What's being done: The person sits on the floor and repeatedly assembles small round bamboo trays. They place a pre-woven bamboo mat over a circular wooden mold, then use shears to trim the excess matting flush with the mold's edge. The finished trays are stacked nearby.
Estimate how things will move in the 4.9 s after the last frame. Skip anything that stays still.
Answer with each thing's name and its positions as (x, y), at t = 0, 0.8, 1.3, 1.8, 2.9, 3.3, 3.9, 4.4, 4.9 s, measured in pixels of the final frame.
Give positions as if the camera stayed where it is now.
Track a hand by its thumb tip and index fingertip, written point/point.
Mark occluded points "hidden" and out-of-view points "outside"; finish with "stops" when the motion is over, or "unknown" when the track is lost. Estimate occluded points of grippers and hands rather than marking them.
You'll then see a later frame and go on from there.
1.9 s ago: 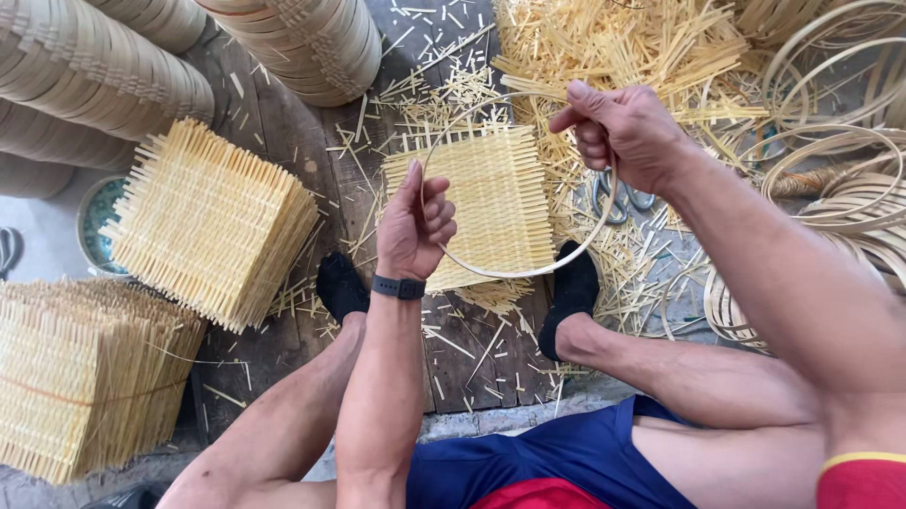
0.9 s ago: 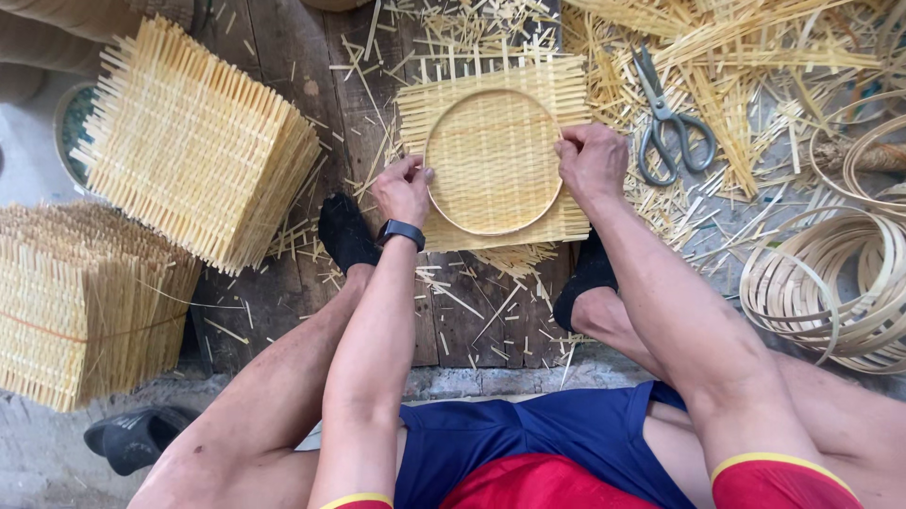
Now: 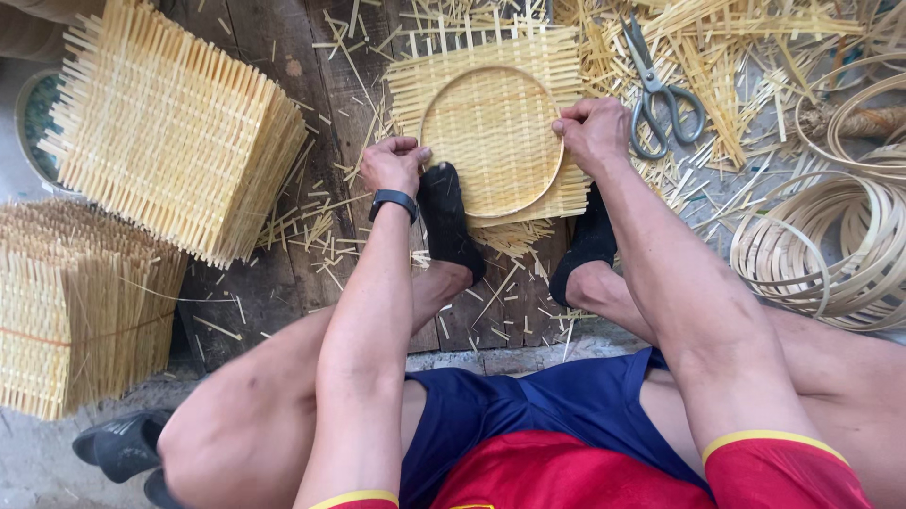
thin bamboo hoop: (490, 141) (489, 139) (508, 127) (504, 123) (488, 142) (489, 146) (477, 158) (486, 169) (505, 85)
woven bamboo mat: (487, 130) (487, 130) (509, 127) (507, 121) (486, 153) (488, 159) (477, 167) (484, 171) (504, 83)
left hand: (425, 151)/(411, 142) (432, 143)/(418, 133) (481, 60)/(480, 59) (476, 50)/(471, 53) (473, 67)/(467, 82) (412, 78)/(403, 84) (420, 115)/(427, 124) (430, 99)/(430, 140) (494, 111)/(467, 97)
right hand: (558, 124)/(562, 113) (519, 166)/(524, 99) (486, 182)/(465, 132) (462, 197)/(460, 137) (524, 52)/(534, 93) (442, 70)/(461, 81) (426, 84)/(468, 95) (682, 1)/(664, 36) (742, 130)/(749, 133)

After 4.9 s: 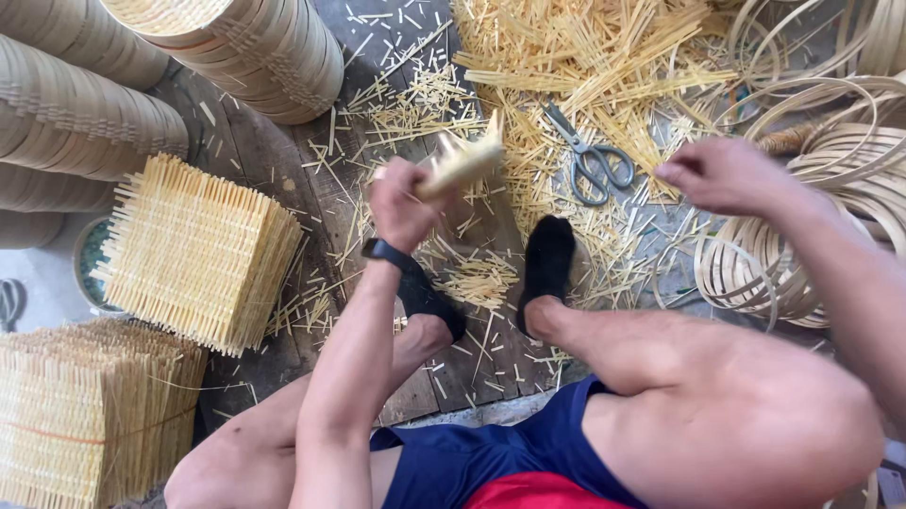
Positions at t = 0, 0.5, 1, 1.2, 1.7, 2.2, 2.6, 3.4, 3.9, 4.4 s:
thin bamboo hoop: (453, 170) (450, 221) (450, 209) (453, 221) (452, 221) (464, 220) (466, 221) stops
woven bamboo mat: (459, 165) (455, 220) (453, 208) (457, 220) (456, 220) (465, 224) stops
round wooden mold: hidden (447, 224) (450, 209) (454, 220) (453, 220) (464, 219) (467, 222) stops
large gray shears: (585, 151) (576, 163) (581, 200) (557, 184) (538, 202) (541, 191) (540, 190) (540, 188) (542, 182) (535, 177)
left hand: (449, 191)/(423, 185) (440, 241)/(409, 221) (478, 237)/(428, 179) (475, 243)/(443, 178) (477, 253)/(441, 183) (488, 246)/(453, 183) (478, 258)/(470, 187) (504, 235)/(471, 200) (493, 246)/(487, 206) (503, 223)/(438, 195)
right hand: (659, 173)/(673, 173) (584, 208)/(603, 181) (574, 231)/(592, 229) (538, 213)/(544, 224) (531, 225)/(559, 234) (561, 200)/(573, 194) (560, 196)/(571, 187) (571, 189)/(579, 190) (559, 185)/(576, 180) (550, 202)/(568, 172)

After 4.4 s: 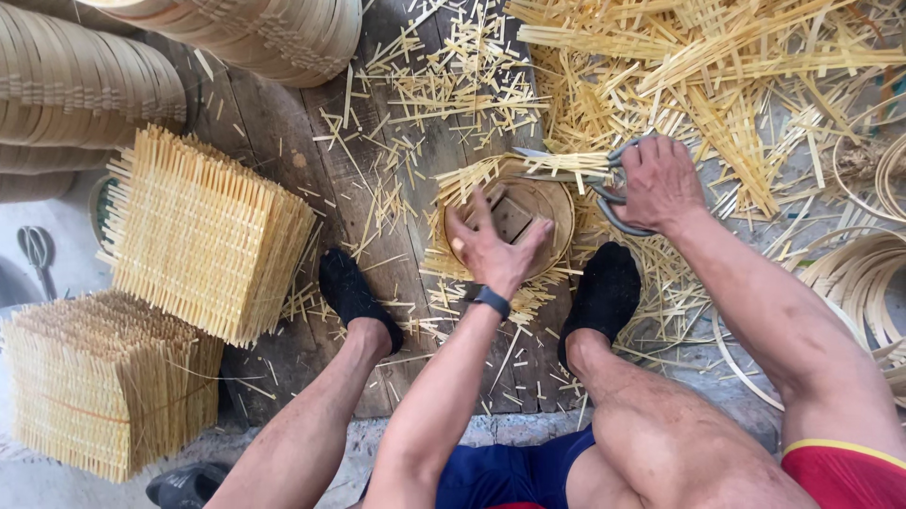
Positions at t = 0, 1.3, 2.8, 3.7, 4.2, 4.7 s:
thin bamboo hoop: (510, 219) (507, 229) (512, 233) (521, 239) (516, 236) (520, 228)
woven bamboo mat: (505, 219) (505, 226) (512, 233) (521, 239) (516, 236) (520, 228)
round wooden mold: (510, 219) (508, 230) (512, 235) (514, 245) (512, 240) (516, 228)
large gray shears: (595, 171) (611, 191) (570, 176) (688, 135) stops
left hand: (545, 228)/(471, 187) (506, 278)/(546, 218) (511, 285)/(546, 240) (542, 181)/(529, 171) (467, 210)/(457, 205) (452, 212)/(452, 207)
right hand: (610, 196)/(639, 162) (626, 188)/(646, 175) (602, 184)/(622, 158) (562, 224)/(569, 219) (568, 239)/(580, 217) (580, 230)/(579, 209)

